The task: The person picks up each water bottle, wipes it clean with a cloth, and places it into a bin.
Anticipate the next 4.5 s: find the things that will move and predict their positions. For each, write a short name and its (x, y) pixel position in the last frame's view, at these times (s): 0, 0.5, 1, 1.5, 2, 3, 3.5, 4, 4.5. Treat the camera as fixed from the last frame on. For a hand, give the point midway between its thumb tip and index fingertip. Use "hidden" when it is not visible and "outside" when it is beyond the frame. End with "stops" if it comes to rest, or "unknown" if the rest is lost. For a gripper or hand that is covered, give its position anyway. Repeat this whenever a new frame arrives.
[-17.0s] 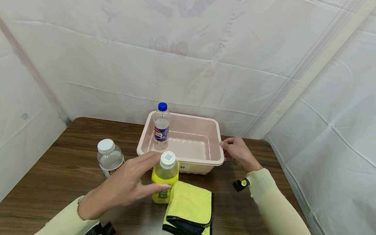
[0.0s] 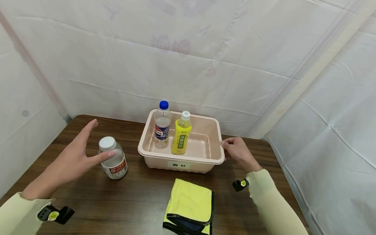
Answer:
left hand: (98, 135) (100, 141) (104, 145) (108, 149) (109, 151) (110, 153) stops

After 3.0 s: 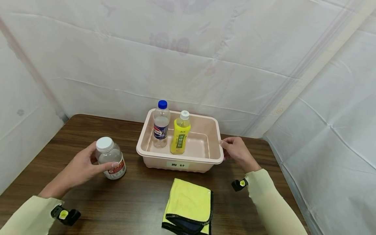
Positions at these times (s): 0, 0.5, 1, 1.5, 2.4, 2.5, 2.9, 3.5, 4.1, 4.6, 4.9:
wide clear bottle with red label and white cap: (110, 159) (110, 159) (111, 159) (110, 160) (116, 162) (117, 163) (121, 164) (126, 164) (132, 168) (136, 172) (139, 175)
left hand: (108, 153) (107, 153) (107, 154) (108, 155) (114, 159) (115, 159) (119, 161) (124, 161) (132, 165) (136, 171) (139, 173)

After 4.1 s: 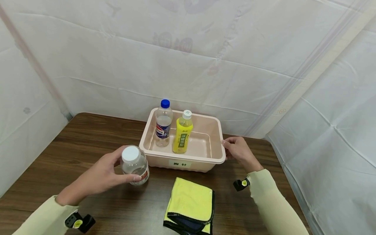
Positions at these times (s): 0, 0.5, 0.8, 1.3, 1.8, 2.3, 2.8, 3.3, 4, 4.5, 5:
wide clear bottle with red label and white cap: (135, 166) (139, 170) (142, 173) (149, 177) (154, 180) (157, 182) (158, 182) stops
left hand: (134, 163) (139, 169) (142, 171) (150, 176) (156, 181) (158, 182) (159, 182) stops
right hand: (217, 143) (217, 143) (217, 143) (217, 143) (217, 143) (217, 143) (217, 139) (209, 148) (198, 164) (189, 178) (180, 194)

